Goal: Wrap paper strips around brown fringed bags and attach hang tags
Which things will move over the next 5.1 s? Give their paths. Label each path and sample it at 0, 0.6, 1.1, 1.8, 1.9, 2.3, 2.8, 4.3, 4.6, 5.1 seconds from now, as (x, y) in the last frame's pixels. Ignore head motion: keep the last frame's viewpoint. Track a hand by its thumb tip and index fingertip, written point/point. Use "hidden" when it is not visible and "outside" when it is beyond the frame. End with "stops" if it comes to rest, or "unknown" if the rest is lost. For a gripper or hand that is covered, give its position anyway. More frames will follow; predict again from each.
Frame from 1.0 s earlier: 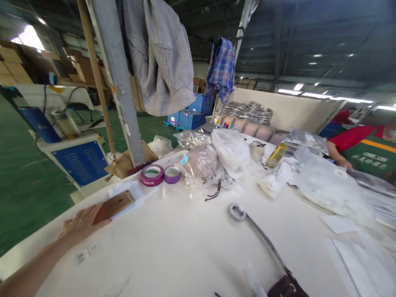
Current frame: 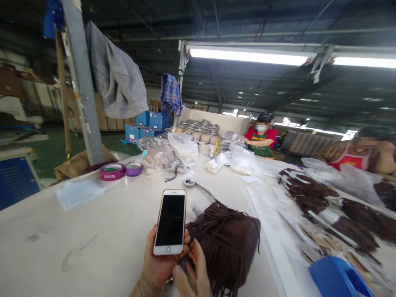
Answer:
white smartphone: (171, 222) (179, 218) (180, 220) (180, 222) (180, 222) (180, 220) (179, 220) (187, 225) (187, 226) (185, 222)
left hand: (162, 225)/(182, 226) (171, 220)/(184, 219) (172, 219)/(187, 218) (171, 219)/(188, 219) (171, 218)/(188, 219) (171, 219)/(187, 219) (170, 219)/(184, 219) (178, 225)/(187, 220) (179, 227)/(185, 220) (177, 223)/(186, 221)
right hand: (181, 259)/(193, 237) (179, 239)/(191, 231) (180, 240)/(192, 234) (180, 242)/(192, 236) (180, 242)/(191, 236) (180, 243)/(191, 233) (186, 237)/(194, 226) (191, 235)/(197, 218) (183, 239)/(186, 221) (187, 239)/(193, 221)

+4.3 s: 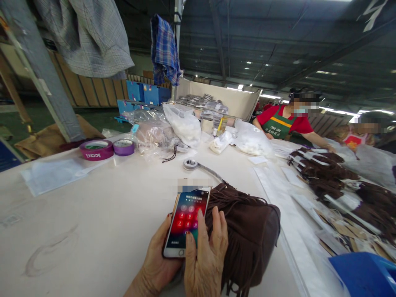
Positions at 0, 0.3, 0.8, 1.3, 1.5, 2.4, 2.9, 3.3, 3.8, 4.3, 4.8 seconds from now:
white smartphone: (187, 220) (188, 221) (184, 218) (183, 218) (182, 217) (179, 217) (180, 217) (181, 217) (189, 223) (193, 226) (196, 227)
left hand: (176, 218)/(187, 212) (177, 220)/(185, 211) (175, 217)/(187, 213) (172, 215)/(185, 212) (172, 215)/(185, 211) (168, 214)/(183, 212) (168, 213)/(186, 214) (169, 213)/(184, 212) (177, 219)/(189, 214) (180, 221)/(190, 216) (182, 223)/(192, 219)
right hand: (193, 235)/(202, 213) (182, 241)/(186, 218) (188, 240)/(196, 217) (190, 241)/(202, 219) (189, 240)/(200, 219) (196, 244)/(202, 222) (193, 241)/(203, 221) (194, 242)/(201, 221) (192, 242)/(197, 220) (196, 240)/(201, 217) (198, 239)/(205, 215)

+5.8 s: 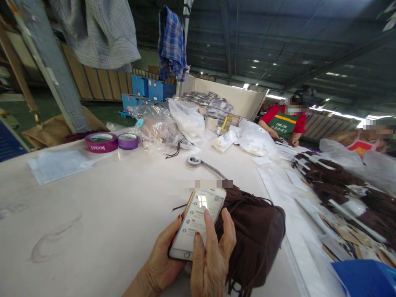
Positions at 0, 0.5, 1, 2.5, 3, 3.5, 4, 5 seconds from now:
right hand: (201, 237)/(208, 215) (201, 237)/(209, 214) (204, 238)/(213, 215) (200, 237)/(214, 217) (200, 237)/(215, 217) (200, 236)/(214, 216) (199, 236)/(211, 217) (194, 239)/(197, 218)

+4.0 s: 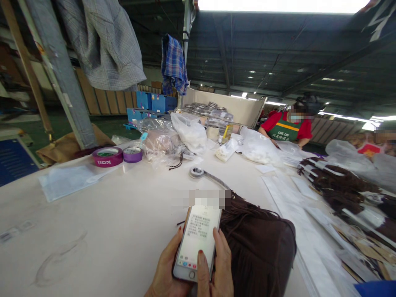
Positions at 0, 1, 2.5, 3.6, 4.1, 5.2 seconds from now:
white smartphone: (197, 241) (197, 240) (188, 230) (192, 232) (194, 233) (199, 236)
left hand: (186, 230)/(199, 224) (186, 232)/(197, 225) (176, 225)/(195, 221) (181, 226)/(196, 222) (181, 227)/(198, 224) (187, 230)/(200, 222)
right hand: (204, 255)/(216, 233) (199, 259)/(201, 235) (203, 254)/(216, 230) (199, 258)/(214, 232) (196, 262)/(196, 241) (191, 262)/(209, 235)

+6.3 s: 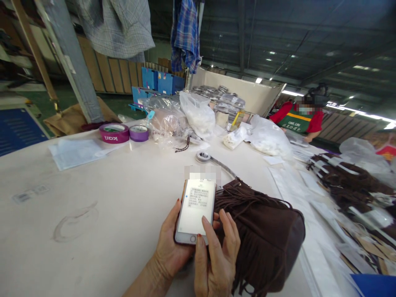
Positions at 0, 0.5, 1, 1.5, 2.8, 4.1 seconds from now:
white smartphone: (196, 209) (209, 221) (208, 217) (205, 217) (207, 217) (201, 215)
left hand: (184, 201)/(203, 200) (198, 214)/(206, 208) (197, 214)/(206, 211) (195, 209)/(208, 205) (194, 208)/(205, 206) (190, 208)/(200, 207)
right hand: (205, 239)/(205, 221) (214, 236)/(219, 214) (211, 214)/(214, 193) (214, 244)/(229, 223) (225, 201)/(217, 203) unknown

